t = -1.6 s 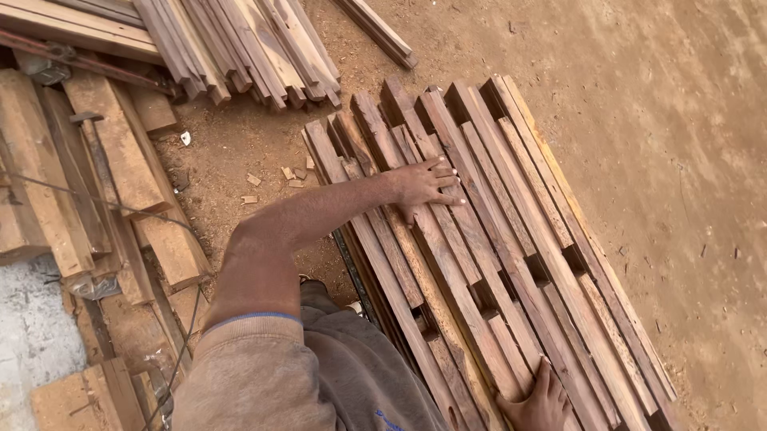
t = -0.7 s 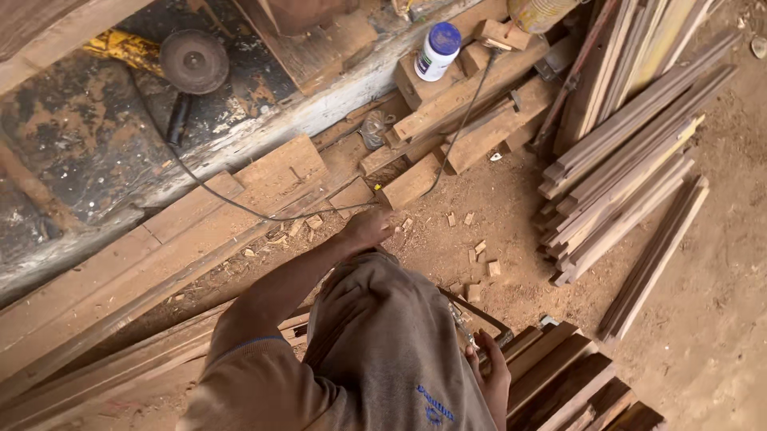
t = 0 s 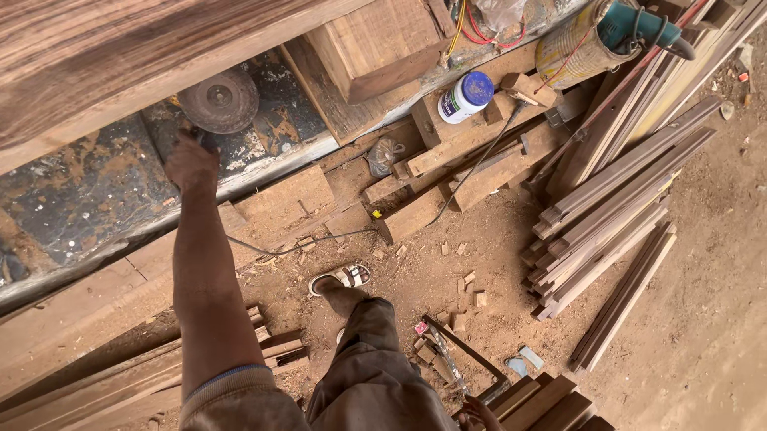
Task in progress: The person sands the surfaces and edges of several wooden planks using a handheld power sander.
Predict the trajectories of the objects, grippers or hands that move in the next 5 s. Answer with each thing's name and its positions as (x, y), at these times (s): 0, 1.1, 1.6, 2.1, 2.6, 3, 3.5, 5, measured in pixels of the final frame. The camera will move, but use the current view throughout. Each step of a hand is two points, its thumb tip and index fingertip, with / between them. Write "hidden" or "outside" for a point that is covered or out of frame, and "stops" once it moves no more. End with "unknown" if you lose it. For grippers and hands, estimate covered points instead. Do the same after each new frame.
yellow angle grinder with sanding disc: (206, 98) outside outside outside outside outside outside (693, 427)
left hand: (218, 150)/(179, 139) outside (484, 424)/(490, 415) (508, 415)/(506, 392) (502, 380)/(503, 377) (504, 415)/(505, 409) (563, 411)/(565, 400) (632, 368)/(628, 359)
right hand: (449, 400)/(459, 378) outside outside outside outside outside outside (651, 415)/outside

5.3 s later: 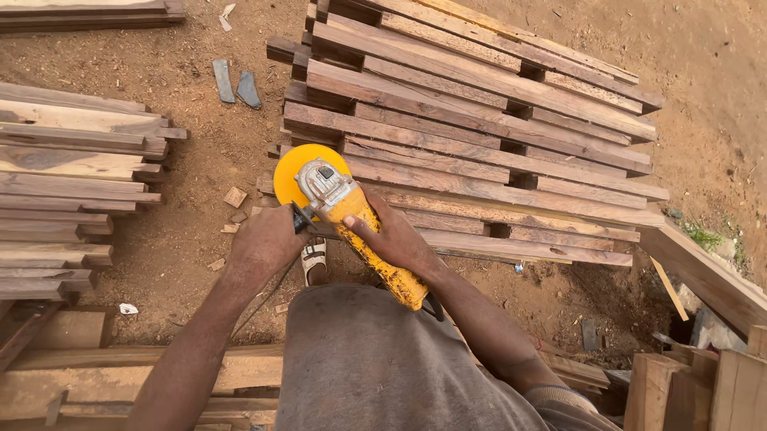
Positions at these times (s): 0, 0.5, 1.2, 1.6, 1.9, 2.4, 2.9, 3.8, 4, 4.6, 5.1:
yellow angle grinder with sanding disc: (348, 215) (423, 235) (353, 209) (458, 232) (409, 221) (527, 255) (470, 239) (549, 259) (577, 262) (571, 256) (567, 252)
left hand: (311, 232)/(288, 222) (378, 246)/(365, 237) (314, 230)/(303, 226) (417, 235)/(403, 225) (372, 238)/(355, 230) (485, 254)/(470, 248) (433, 250)/(414, 243) (514, 258)/(496, 249) (545, 255)/(530, 246) (545, 260)/(527, 254) (541, 253)/(523, 249)
right hand: (347, 220)/(360, 184) (424, 239)/(437, 210) (364, 216)/(375, 186) (460, 236)/(474, 215) (420, 231)/(432, 202) (538, 252)/(544, 228) (485, 245)/(487, 216) (562, 264)/(565, 241) (588, 263)/(590, 247) (589, 261)/(585, 236) (581, 258)/(577, 239)

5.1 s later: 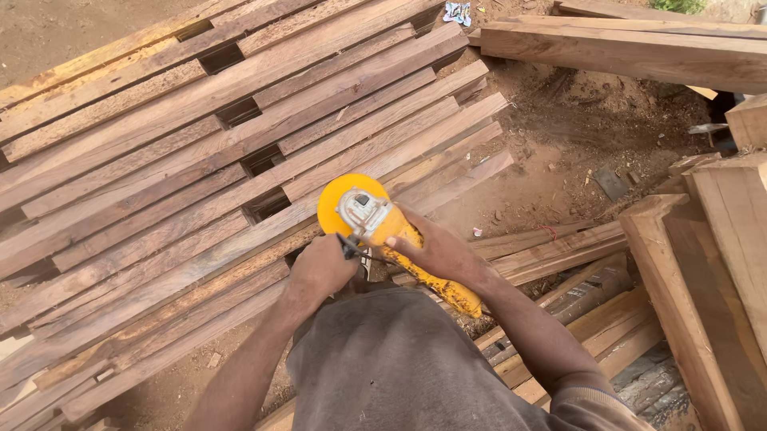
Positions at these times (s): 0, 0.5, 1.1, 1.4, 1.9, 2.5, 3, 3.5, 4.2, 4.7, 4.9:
yellow angle grinder with sanding disc: (389, 235) (450, 206) (475, 205) (515, 187) (547, 164) (304, 229) (101, 297) (90, 291) (228, 245) (128, 294) (166, 285)
left hand: (355, 259)/(343, 260) (411, 221)/(395, 218) (436, 220)/(422, 217) (474, 196)/(458, 194) (495, 158)/(492, 156) (262, 253)/(261, 253) (94, 331)/(88, 334) (78, 329)/(70, 328) (203, 273)/(198, 271) (118, 334)/(108, 337) (148, 323)/(143, 322)
right hand: (391, 243)/(401, 206) (449, 208)/(461, 179) (478, 203)/(488, 170) (517, 186)/(520, 159) (555, 156)/(559, 135) (283, 231)/(284, 189) (66, 317)/(84, 264) (49, 313)/(72, 269) (199, 255)/(216, 210) (103, 310)/(121, 257) (143, 299)/(162, 248)

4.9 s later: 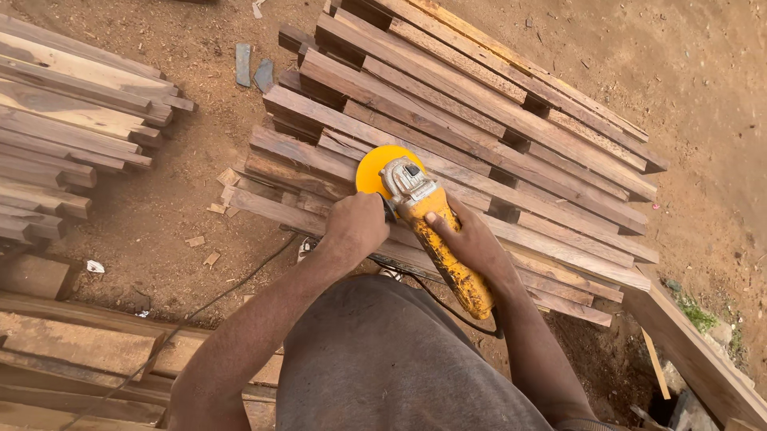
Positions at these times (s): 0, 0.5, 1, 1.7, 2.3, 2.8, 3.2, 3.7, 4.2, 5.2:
yellow angle grinder with sanding disc: (428, 218) (419, 195) (559, 272) (473, 249) (490, 263) (420, 236) (412, 219) (533, 255) (562, 263) (607, 293)
left hand: (378, 225)/(367, 219) (373, 200)/(356, 192) (518, 250)/(512, 242) (429, 241)/(415, 232) (449, 237)/(437, 227) (375, 223)/(355, 212) (365, 209)/(340, 203) (493, 233)/(483, 223) (522, 249)/(515, 242) (571, 277)/(561, 268)
right hand: (428, 217)/(440, 191) (424, 196)/(437, 169) (571, 262)/(573, 251) (486, 254)/(497, 225) (502, 262)/(514, 244) (442, 238)/(454, 211) (430, 226)/(442, 194) (550, 252)/(557, 239) (576, 263)/(580, 249) (626, 293)/(616, 288)

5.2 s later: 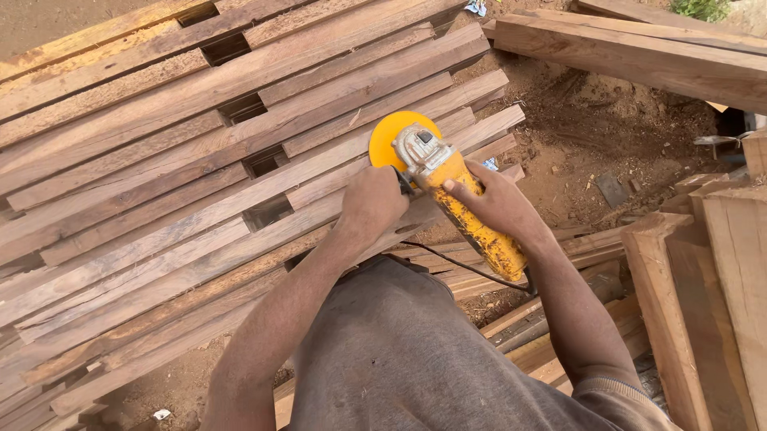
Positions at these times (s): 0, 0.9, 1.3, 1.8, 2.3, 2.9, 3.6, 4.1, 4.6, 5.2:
yellow angle grinder with sanding disc: (446, 183) (307, 229) (384, 219) (468, 185) (340, 228) (345, 217) (442, 163) (451, 155) (263, 225) (122, 342)
left hand: (400, 196)/(390, 192) (276, 243)/(259, 245) (339, 225)/(326, 220) (417, 177)/(412, 169) (298, 245)/(285, 239) (300, 222)/(280, 218) (402, 143)/(387, 137) (400, 125)/(390, 122) (216, 236)/(195, 240) (95, 371)/(82, 378)
right hand: (446, 183)/(459, 165) (301, 238)/(321, 204) (378, 226)/(397, 199) (472, 177)/(479, 175) (336, 238)/(353, 212) (352, 237)/(365, 183) (452, 170)/(470, 129) (465, 157)/(473, 120) (270, 239)/(268, 183) (117, 364)/(96, 308)

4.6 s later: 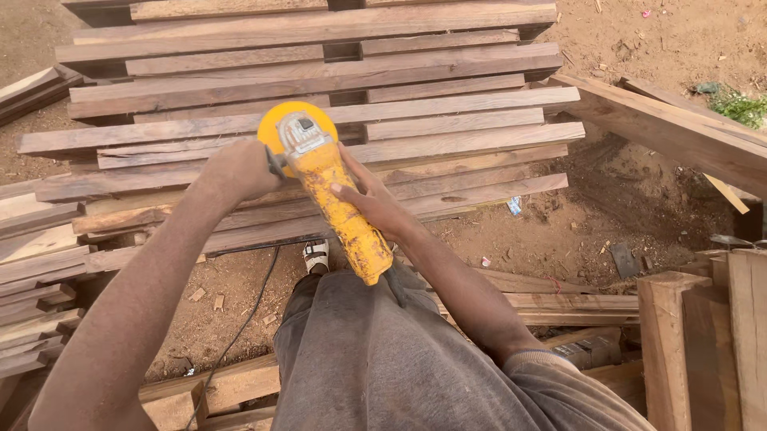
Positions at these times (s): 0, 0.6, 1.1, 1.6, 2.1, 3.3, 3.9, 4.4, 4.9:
yellow angle grinder with sanding disc: (326, 182) (166, 248) (197, 231) (380, 233) (506, 225) (167, 259) (101, 375) (121, 354) (211, 215)
long brown wooden plank with a yellow edge: (354, 154) (354, 154) (354, 154) (354, 154) (354, 154) (364, 166) (336, 138) (318, 146) (302, 156)
left hand: (282, 180)/(262, 179) (131, 268)/(113, 273) (159, 252)/(145, 253) (336, 244)/(321, 242) (460, 220)/(450, 215) (150, 303)/(154, 306) (117, 394)/(122, 398) (127, 381)/(117, 382) (187, 256)/(187, 248)
right hand: (334, 189)/(344, 147) (162, 259)/(160, 207) (195, 247)/(198, 194) (392, 247)/(396, 199) (523, 236)/(523, 198) (309, 192)/(309, 153) (321, 157)/(357, 143) (302, 126)/(332, 129) (249, 249)/(230, 190)

